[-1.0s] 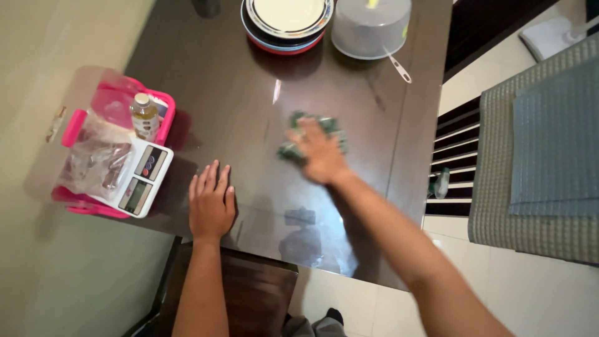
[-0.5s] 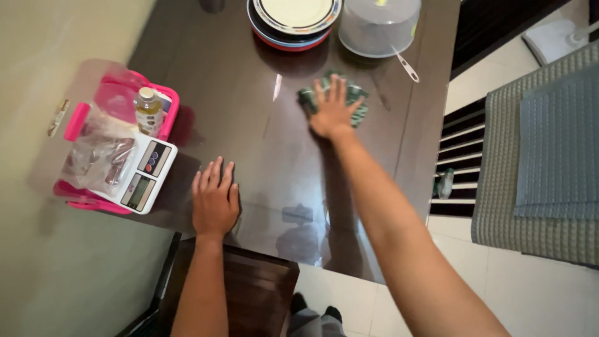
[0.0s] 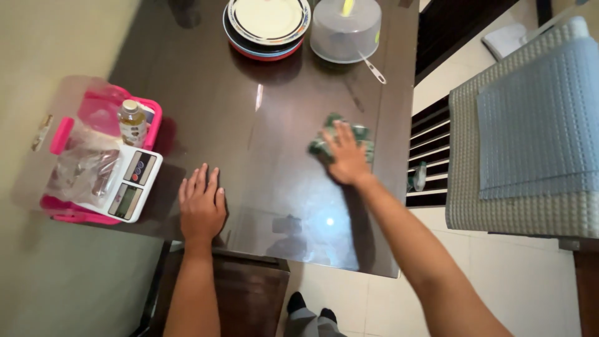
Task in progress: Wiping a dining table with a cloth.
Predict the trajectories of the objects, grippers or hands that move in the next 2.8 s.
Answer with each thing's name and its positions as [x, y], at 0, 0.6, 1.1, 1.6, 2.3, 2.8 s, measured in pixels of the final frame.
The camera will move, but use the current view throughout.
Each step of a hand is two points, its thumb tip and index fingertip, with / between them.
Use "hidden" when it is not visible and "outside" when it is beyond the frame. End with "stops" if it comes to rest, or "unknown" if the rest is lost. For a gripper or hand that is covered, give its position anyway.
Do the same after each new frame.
green plaid cloth: [343, 143] [356, 220] [376, 259] [374, 273] [388, 270] [399, 283]
left hand: [221, 188]/[216, 168] [226, 199]/[218, 179] [259, 253]/[250, 229] [316, 279]/[306, 260] [351, 272]/[344, 257] [373, 277]/[366, 261]
right hand: [327, 160]/[324, 130] [330, 228]/[344, 197] [352, 279]/[357, 243] [361, 310]/[350, 262] [414, 312]/[413, 262] [420, 305]/[420, 264]

